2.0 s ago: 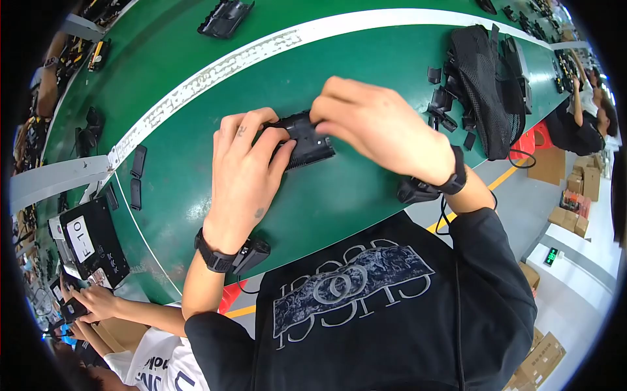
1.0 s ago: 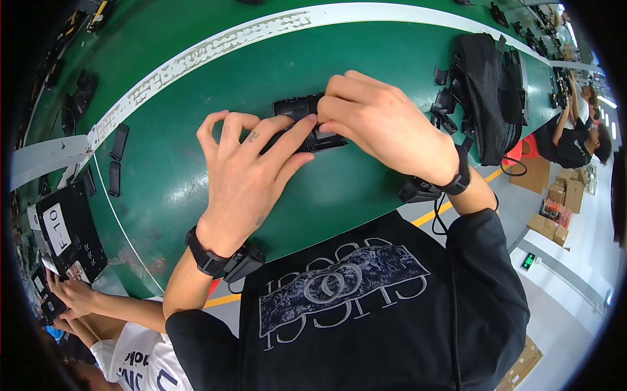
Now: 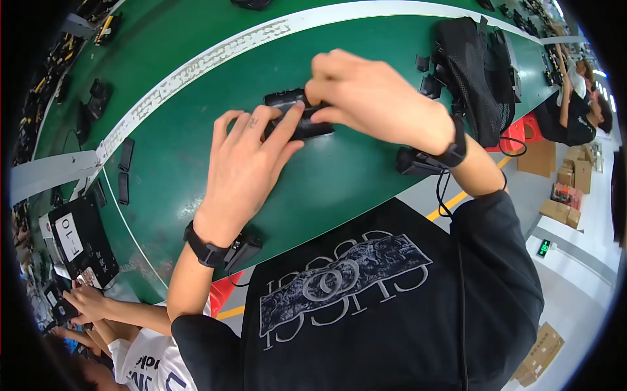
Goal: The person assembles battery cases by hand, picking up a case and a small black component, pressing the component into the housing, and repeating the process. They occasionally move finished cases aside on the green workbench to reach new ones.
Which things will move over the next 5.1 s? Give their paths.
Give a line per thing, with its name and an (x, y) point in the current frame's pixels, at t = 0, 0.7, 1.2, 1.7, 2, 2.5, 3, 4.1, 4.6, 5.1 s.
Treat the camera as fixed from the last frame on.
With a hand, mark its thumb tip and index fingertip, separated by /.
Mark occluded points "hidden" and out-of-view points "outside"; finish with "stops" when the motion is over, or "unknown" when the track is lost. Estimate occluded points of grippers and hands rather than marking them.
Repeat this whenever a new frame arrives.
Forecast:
black battery case: (298, 113) (161, 0) stops
black battery case: hidden (92, 90) (99, 81) (212, 108) (221, 119) (254, 109) (279, 104) (197, 8) stops
black battery case: hidden hidden (79, 104) (79, 104) (79, 104) (79, 104) (79, 104) (122, 65) (188, 67) (265, 100)
small black plastic component: hidden (425, 63) (372, 81) (333, 91) (330, 109) (321, 94) (297, 110) hidden hidden hidden
small black plastic component: hidden hidden hidden hidden hidden hidden hidden (433, 98) (351, 95) (298, 101)
left hand: (293, 145)/(300, 112) (98, 99)/(90, 103) (109, 85)/(108, 86) (207, 152)/(213, 124) (213, 171)/(222, 114) (254, 142)/(262, 98) (290, 145)/(284, 105) (124, 62)/(113, 58) (171, 76)/(173, 60) (269, 130)/(263, 94)
right hand: (321, 117)/(321, 98) (425, 69)/(426, 52) (384, 73)/(384, 67) (345, 91)/(350, 83) (342, 105)/(347, 95) (337, 95)/(342, 86) (310, 111)/(314, 101) (439, 87)/(443, 84) (361, 97)/(358, 87) (310, 98)/(318, 88)

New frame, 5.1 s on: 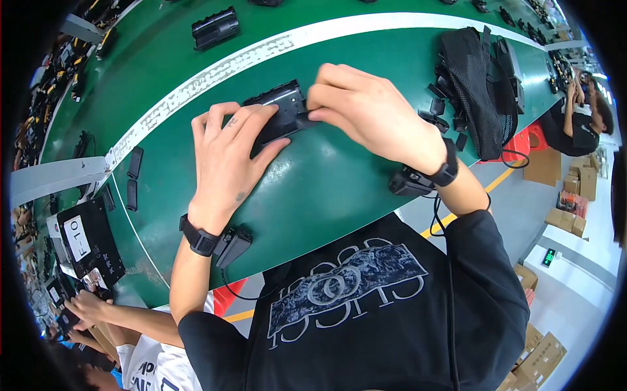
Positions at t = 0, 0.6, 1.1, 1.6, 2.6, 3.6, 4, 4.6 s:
black battery case: (274, 114) (281, 115) (174, 76) outside stops
black battery case: hidden hidden (73, 165) (106, 135) (203, 79) (280, 139) (286, 136) (286, 126)
small black plastic component: (305, 118) (293, 113) hidden hidden hidden hidden hidden hidden
small black plastic component: hidden hidden hidden (439, 87) (372, 92) (325, 95) (292, 129) (307, 118)
left hand: (278, 144)/(272, 111) (279, 141)/(284, 107) (200, 85)/(190, 61) (82, 135)/(81, 129) (216, 81)/(210, 75) (274, 171)/(270, 136) (277, 164)/(279, 126) (273, 148)/(285, 115)
right hand: (316, 115)/(324, 106) (302, 104)/(299, 97) (380, 85)/(378, 68) (434, 90)/(438, 76) (379, 99)/(385, 91) (329, 95)/(330, 86) (307, 130)/(308, 122) (330, 117)/(323, 106)

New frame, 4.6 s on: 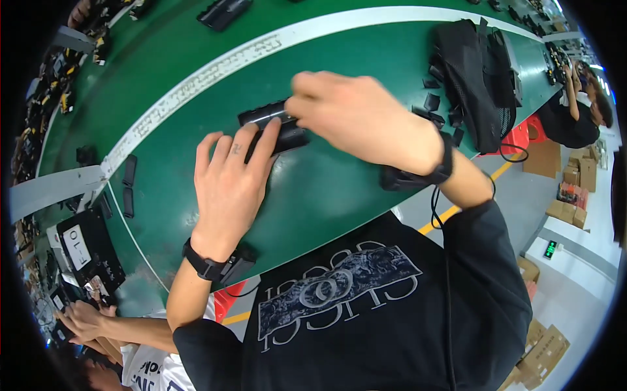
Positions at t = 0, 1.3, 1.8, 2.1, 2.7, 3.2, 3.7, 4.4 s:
black battery case: (273, 127) (168, 42) stops
black battery case: hidden hidden hidden hidden (73, 123) (124, 115) (277, 117) (281, 119)
small black plastic component: hidden (417, 99) (414, 99) (409, 94) (391, 57) (338, 69) (334, 99) (309, 106)
left hand: (259, 151)/(268, 117) (71, 144)/(71, 140) (68, 145)/(68, 145) (66, 142)/(62, 142) (77, 128)/(63, 116) (269, 89)/(245, 74) (276, 145)/(268, 109) (267, 116)/(278, 98)
right hand: (315, 116)/(307, 106) (422, 100)/(428, 95) (416, 105)/(423, 100) (410, 100)/(417, 94) (392, 62)/(398, 60) (341, 78)/(345, 65) (345, 95)/(345, 87) (328, 101)/(335, 89)

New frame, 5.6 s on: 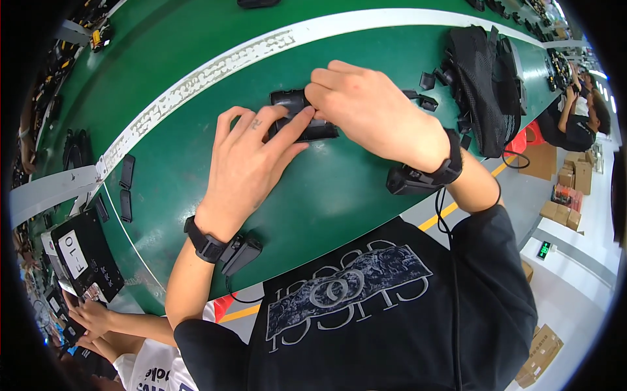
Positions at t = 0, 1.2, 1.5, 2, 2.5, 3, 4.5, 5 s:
black battery case: (304, 115) outside stops
black battery case: hidden (78, 126) (206, 103) (248, 119) (314, 120) (319, 116) (202, 9) (202, 9)
black battery case: hidden hidden (55, 153) (55, 153) (55, 153) (55, 153) (81, 106) (149, 89)
small black plastic component: hidden (390, 92) (366, 94) (356, 100) (363, 83) (327, 117) hidden hidden
small black plastic component: hidden hidden hidden hidden hidden hidden (429, 67) (359, 110)
left hand: (298, 142)/(310, 110) (94, 127)/(86, 121) (230, 128)/(222, 106) (262, 142)/(250, 101) (279, 140)/(301, 112) (308, 148)/(315, 113) (85, 117)/(76, 101) (172, 119)/(158, 84)
right hand: (324, 112)/(327, 101) (394, 99)/(401, 89) (368, 101)/(374, 89) (359, 102)/(375, 95) (368, 88)/(381, 81) (332, 118)/(340, 109) (437, 83)/(437, 76) (375, 109)/(373, 103)

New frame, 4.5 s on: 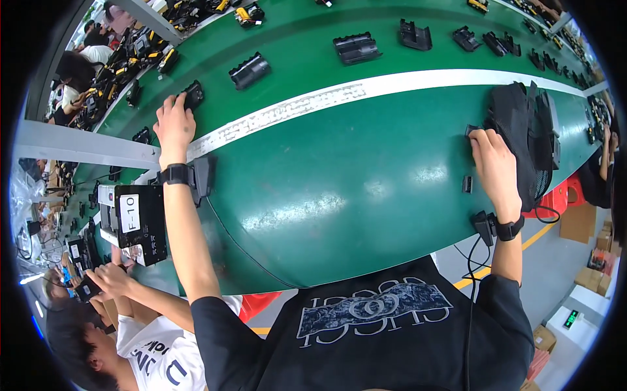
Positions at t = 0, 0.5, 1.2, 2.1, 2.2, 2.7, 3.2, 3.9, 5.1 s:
black battery case: (191, 97) (292, 109) (387, 152) (397, 150) (399, 152) (409, 152) (407, 158) (401, 163) (339, 68)
small black plastic component: (471, 132) (418, 161) (381, 156) (393, 157) (393, 157) (400, 156) (398, 158) (398, 157) hidden
left hand: (187, 107)/(182, 91) (282, 136)/(276, 107) (368, 179)/(373, 150) (374, 179)/(390, 154) (375, 179)/(392, 154) (379, 180)/(395, 155) (380, 179)/(398, 154) (379, 178)/(398, 148) (242, 105)/(234, 74)
right hand: (476, 145)/(477, 139) (429, 161)/(428, 157) (387, 157)/(391, 153) (405, 156)/(402, 149) (403, 157)/(400, 150) (412, 158)/(409, 149) (410, 158)/(408, 151) (407, 155)/(406, 148) (474, 147)/(476, 132)

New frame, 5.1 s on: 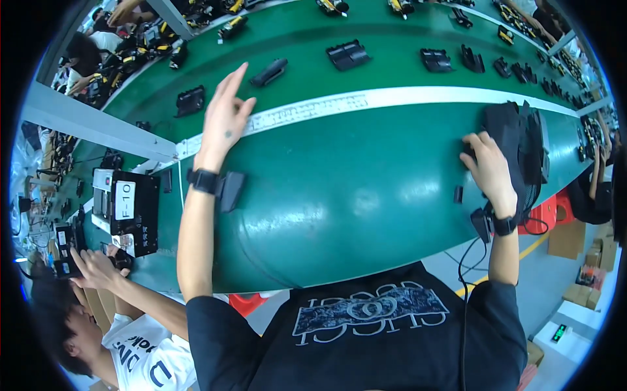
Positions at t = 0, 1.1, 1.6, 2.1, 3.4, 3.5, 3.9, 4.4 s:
black battery case: (191, 101) (328, 144) (347, 152) (349, 151) (253, 73) stops
black battery case: (142, 127) (142, 127) (142, 127) (142, 127) (169, 108) (174, 99) (335, 130) (364, 153)
small black plastic component: (467, 149) (416, 146) (364, 152) (361, 150) hidden hidden hidden hidden
small black plastic component: hidden hidden hidden hidden hidden hidden (434, 147) (377, 157)
left hand: (242, 98)/(237, 67) (329, 171)/(329, 155) (349, 175)/(350, 142) (351, 174)/(354, 150) (169, 114)/(167, 111) (178, 108)/(176, 101) (332, 151)/(332, 140) (357, 179)/(362, 153)
right hand: (466, 151)/(468, 137) (422, 153)/(421, 146) (376, 148)/(380, 142) (367, 150)/(372, 146) (476, 157)/(479, 148) (474, 150)/(479, 145) (439, 152)/(444, 145) (388, 158)/(391, 150)

